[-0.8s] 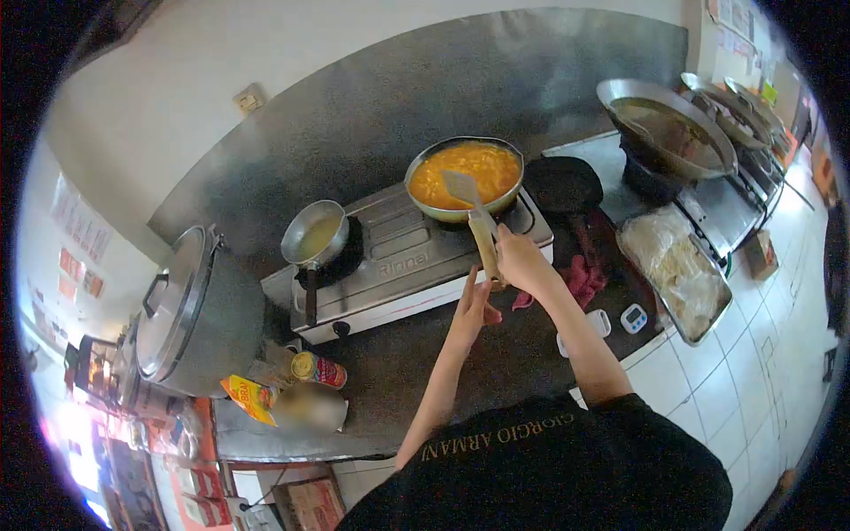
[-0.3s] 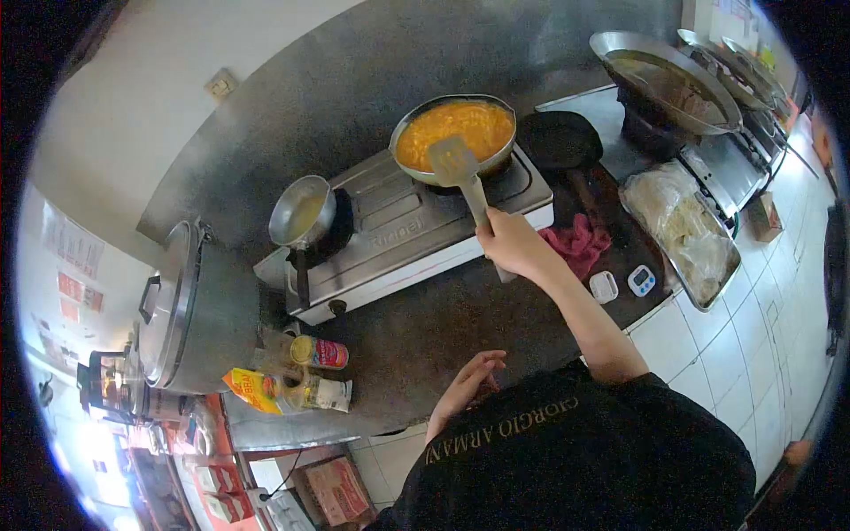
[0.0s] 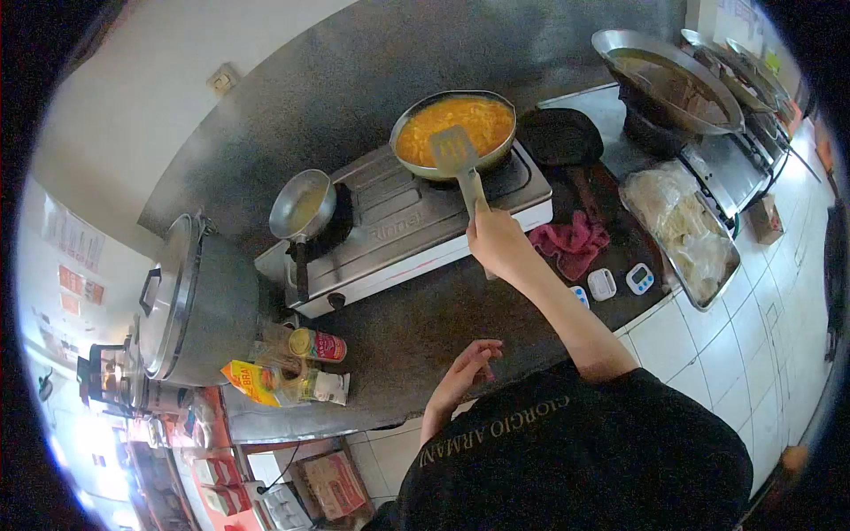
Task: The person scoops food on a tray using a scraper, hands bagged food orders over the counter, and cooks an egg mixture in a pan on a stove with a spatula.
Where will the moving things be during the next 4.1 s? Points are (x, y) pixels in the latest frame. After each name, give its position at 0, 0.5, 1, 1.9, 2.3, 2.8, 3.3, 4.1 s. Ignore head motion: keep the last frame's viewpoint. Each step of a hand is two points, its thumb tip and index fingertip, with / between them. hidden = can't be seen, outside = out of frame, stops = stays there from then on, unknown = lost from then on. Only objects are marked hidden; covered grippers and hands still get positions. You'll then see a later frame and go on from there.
left hand: (488, 349)/(499, 343) (491, 361)/(499, 353) (523, 404)/(527, 389) outside outside outside outside outside
right hand: (469, 221)/(482, 205) (472, 215)/(488, 190) (474, 200)/(495, 170) outside outside outside outside unknown

